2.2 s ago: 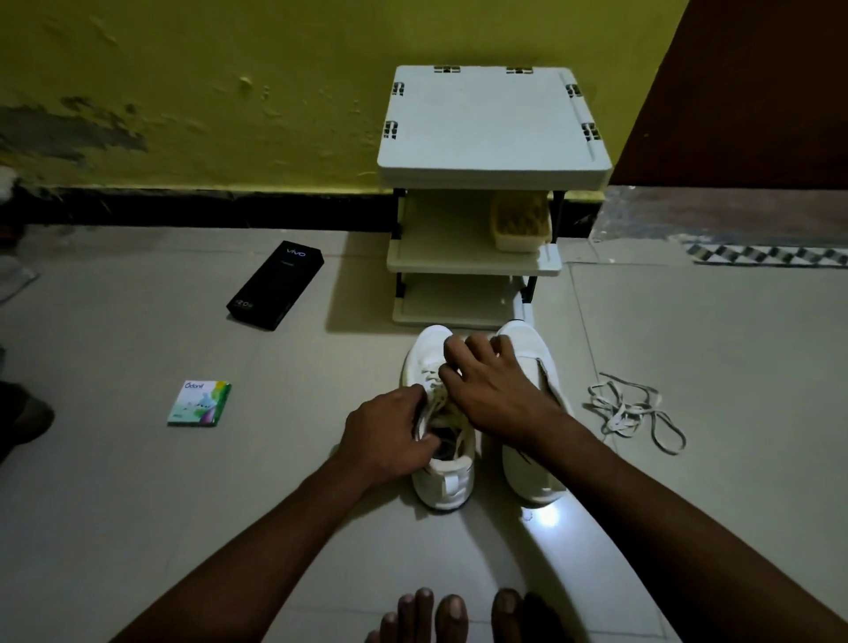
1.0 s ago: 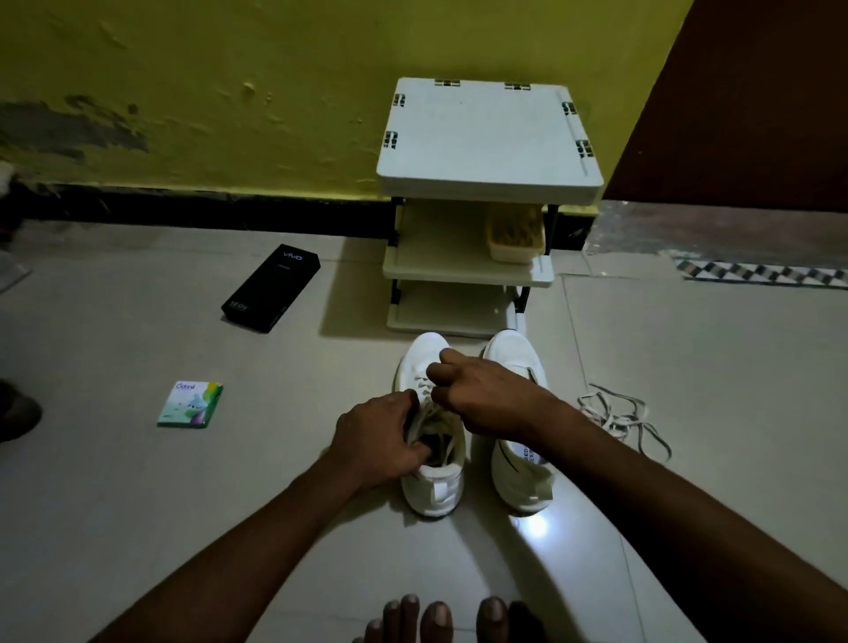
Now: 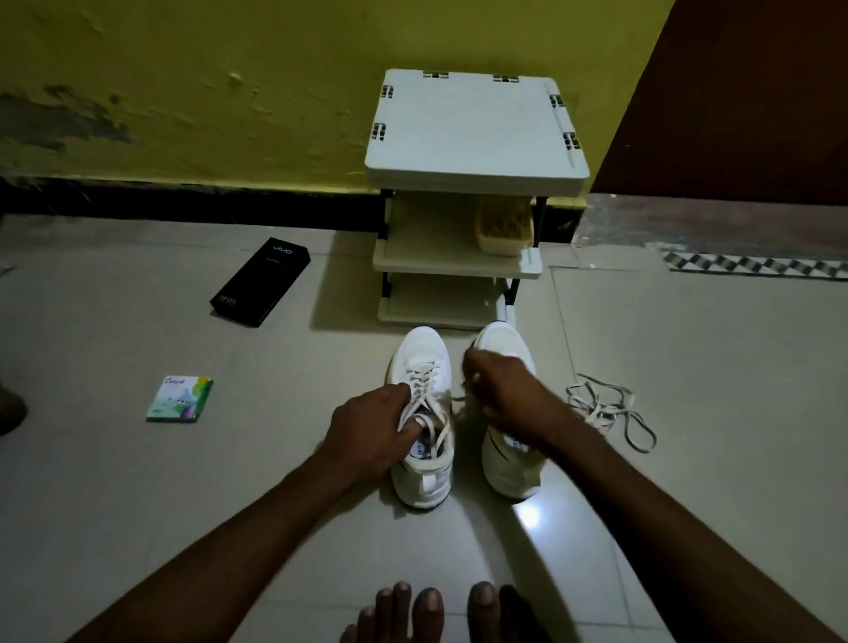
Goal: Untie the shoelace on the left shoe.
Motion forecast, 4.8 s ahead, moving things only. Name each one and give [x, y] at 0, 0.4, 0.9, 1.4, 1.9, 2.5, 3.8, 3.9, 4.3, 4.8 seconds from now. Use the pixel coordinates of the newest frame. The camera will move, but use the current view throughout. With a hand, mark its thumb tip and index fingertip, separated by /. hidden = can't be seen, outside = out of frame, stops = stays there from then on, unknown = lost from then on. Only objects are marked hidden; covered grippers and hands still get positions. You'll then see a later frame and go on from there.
white shoelace: [424, 386] [436, 407] [428, 390] [424, 398] [420, 396] [416, 395] [418, 392] [417, 393] [420, 388] [415, 385]
left hand: [424, 416]/[405, 410] [423, 409]/[429, 395] [412, 396]/[415, 398] [407, 405]/[425, 400] [375, 370]/[382, 375] [359, 344]/[367, 346] [369, 351]/[381, 356] [317, 337]/[333, 331] [385, 395]/[375, 368] [405, 417]/[407, 400]
right hand: [477, 391]/[474, 377] [447, 418]/[455, 408] [451, 431]/[448, 415] [434, 434]/[436, 413] [443, 428]/[440, 410] [438, 425]/[435, 408] [439, 428]/[433, 412] [442, 430]/[436, 412] [438, 429]/[439, 412] [421, 406]/[426, 395]

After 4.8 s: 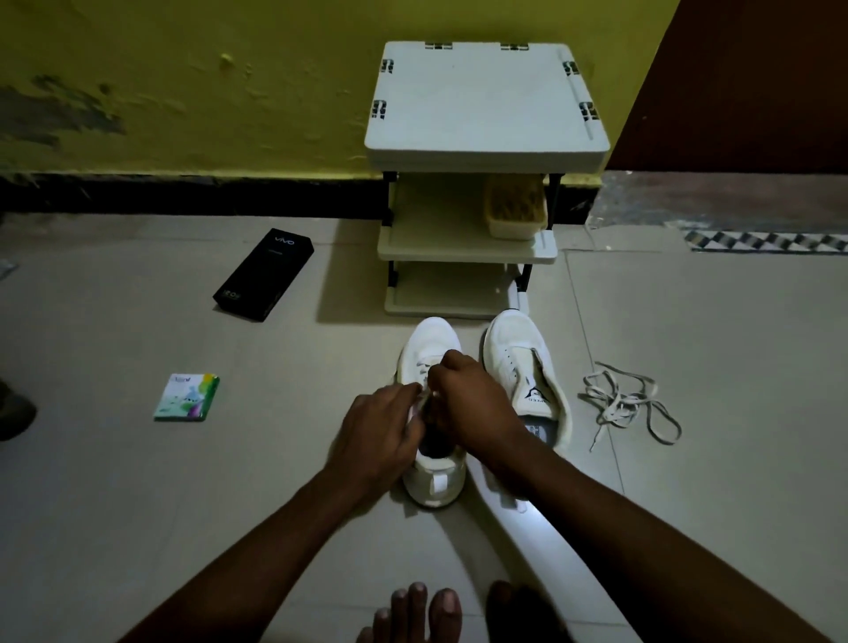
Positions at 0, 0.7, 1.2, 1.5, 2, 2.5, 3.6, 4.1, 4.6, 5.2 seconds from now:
white shoelace: [425, 379] [424, 388] [425, 385] [432, 381] [438, 381] [436, 378] [438, 372] [447, 382] [450, 382] [444, 378]
left hand: [416, 412]/[418, 395] [419, 410]/[417, 388] [426, 416]/[420, 400] [430, 413]/[423, 389] [433, 412]/[425, 394] [433, 415]/[423, 395] [430, 408]/[416, 405] [429, 413]/[417, 406] [439, 393]/[434, 387] [422, 375]/[432, 365]
right hand: [432, 401]/[437, 389] [445, 383]/[443, 374] [440, 406]/[457, 394] [434, 374]/[446, 376] [448, 374]/[454, 388] [474, 401]/[467, 385] [455, 356]/[471, 366] [513, 300]/[532, 308] [454, 419]/[464, 412] [465, 429]/[454, 413]

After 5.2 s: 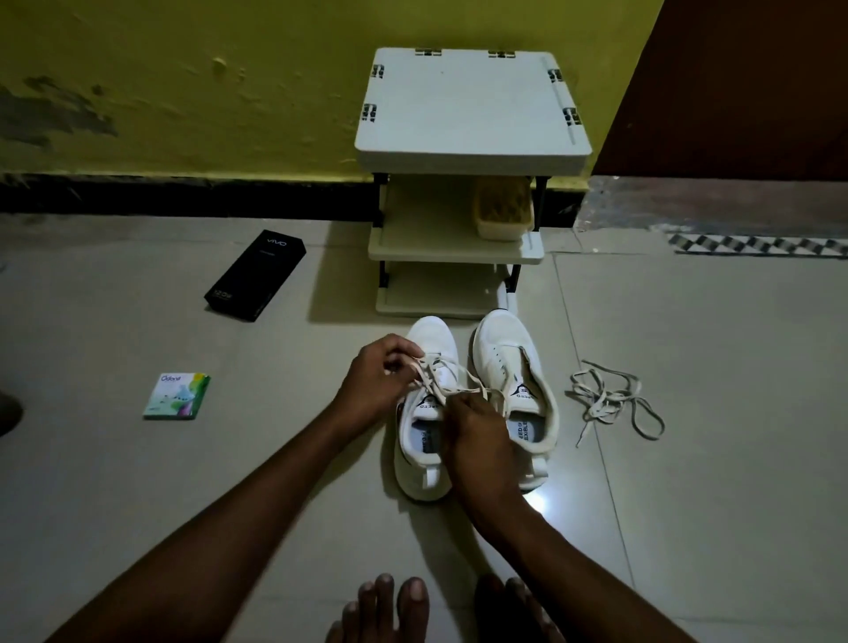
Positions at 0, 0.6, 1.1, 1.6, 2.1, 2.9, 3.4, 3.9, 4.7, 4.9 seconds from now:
white shoelace: [433, 375] [426, 380] [429, 379] [420, 380] [434, 374] [437, 379] [440, 379] [424, 373] [409, 378] [408, 378]
left hand: [412, 372]/[421, 362] [378, 340]/[385, 356] [420, 385]/[410, 383] [338, 337]/[335, 335] [413, 378]/[408, 377] [426, 394]/[420, 389] [426, 393]/[435, 389] [389, 386]/[388, 375] [408, 391]/[410, 366] [402, 393]/[410, 372]
right hand: [453, 425]/[443, 409] [454, 415]/[441, 409] [451, 419]/[441, 409] [449, 414]/[439, 409] [444, 410]/[436, 395] [429, 423]/[432, 404] [437, 405]/[440, 398] [435, 396]/[440, 380] [415, 392]/[425, 381] [416, 383]/[419, 368]

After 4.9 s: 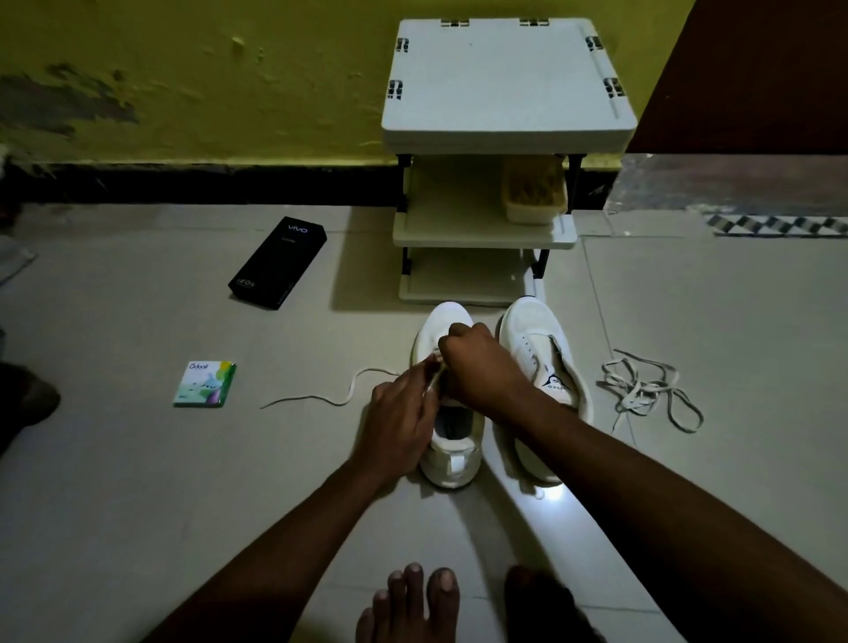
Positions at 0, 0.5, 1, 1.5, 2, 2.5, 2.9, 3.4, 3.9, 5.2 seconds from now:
white shoelace: [436, 367] [449, 358] [453, 357] [453, 367] [451, 366] [469, 358] [456, 364] [470, 358] [468, 360] [462, 357]
left hand: [430, 383]/[437, 362] [431, 389]/[437, 362] [432, 389]/[437, 365] [441, 395]/[438, 374] [444, 397]/[438, 376] [445, 394]/[431, 378] [445, 396]/[431, 380] [443, 394]/[430, 373] [443, 393]/[433, 371] [441, 358]/[445, 346]
right hand: [443, 373]/[446, 358] [465, 358]/[462, 349] [460, 365]/[474, 373] [459, 391]/[465, 391] [470, 382]/[456, 330] [510, 294]/[506, 303] [489, 358]/[484, 349] [509, 290]/[509, 296] [493, 317]/[495, 322] [478, 410]/[477, 397]

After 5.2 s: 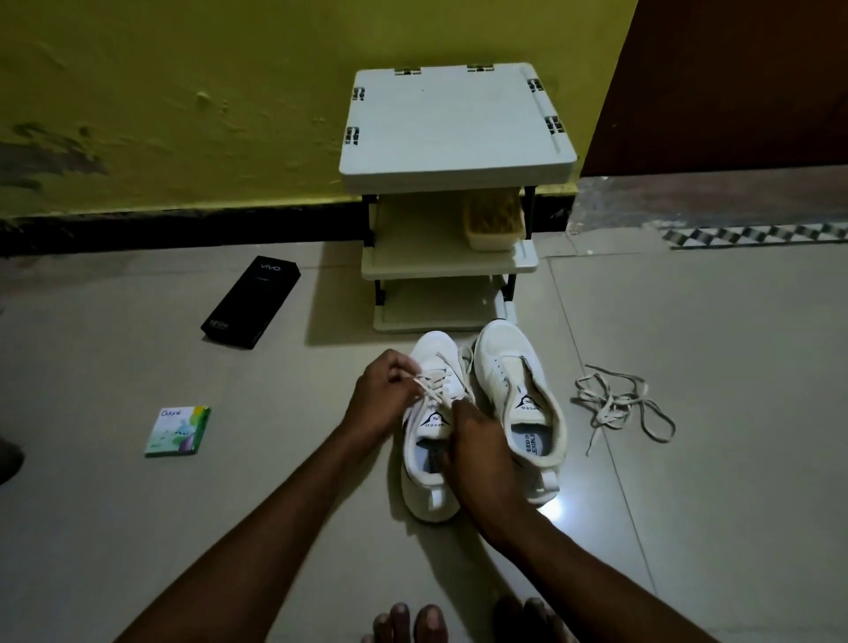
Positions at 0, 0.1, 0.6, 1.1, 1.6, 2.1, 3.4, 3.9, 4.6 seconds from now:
left hand: [414, 387]/[417, 375] [424, 398]/[434, 384] [378, 357]/[386, 360] [405, 346]/[418, 370] [442, 395]/[425, 391] [418, 363]/[426, 374] [412, 424]/[409, 389] [424, 426]/[421, 380] [429, 430]/[417, 385]
right hand: [454, 437]/[452, 424] [454, 435]/[447, 416] [450, 431]/[444, 422] [457, 408]/[436, 411] [453, 400]/[432, 394] [458, 406]/[439, 414] [423, 433]/[431, 393] [431, 392]/[429, 376] [444, 388]/[447, 377]

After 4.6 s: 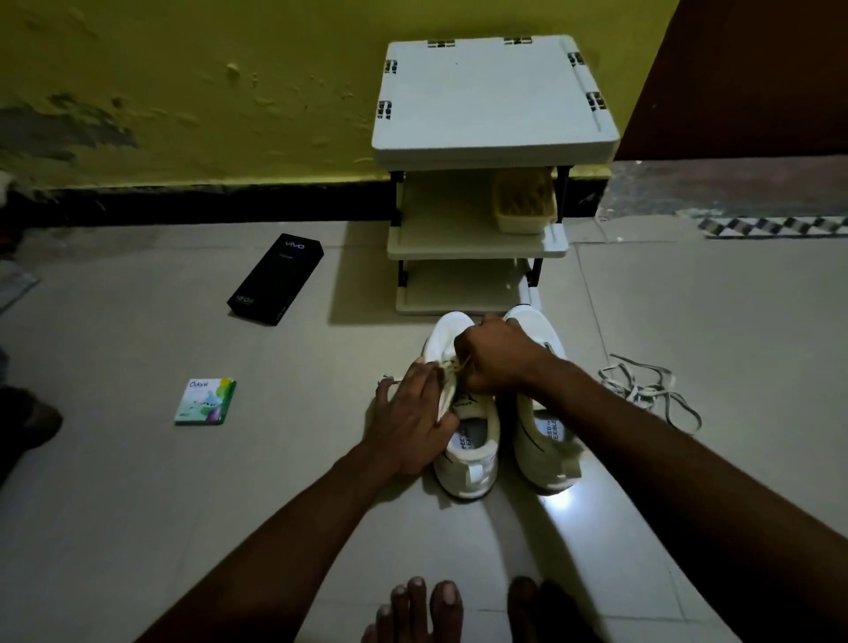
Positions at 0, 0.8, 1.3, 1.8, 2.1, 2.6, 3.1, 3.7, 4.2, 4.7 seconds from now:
white shoelace: [449, 370] [465, 362] [466, 362] [460, 365] [462, 367] [460, 366] [469, 360] [472, 360] [482, 356] [478, 361]
left hand: [451, 411]/[439, 367] [454, 411]/[443, 374] [454, 415]/[441, 371] [452, 413]/[443, 369] [454, 407]/[442, 370] [455, 408]/[442, 371] [454, 410]/[441, 368] [467, 384]/[463, 365] [459, 356]/[457, 344] [464, 371]/[460, 372]
right hand: [467, 371]/[470, 361] [467, 336]/[468, 343] [499, 359]/[501, 360] [480, 366]/[465, 353] [487, 365]/[478, 357] [487, 373]/[479, 360] [497, 328]/[507, 335] [476, 381]/[481, 357] [486, 410]/[474, 390] [480, 402]/[469, 395]

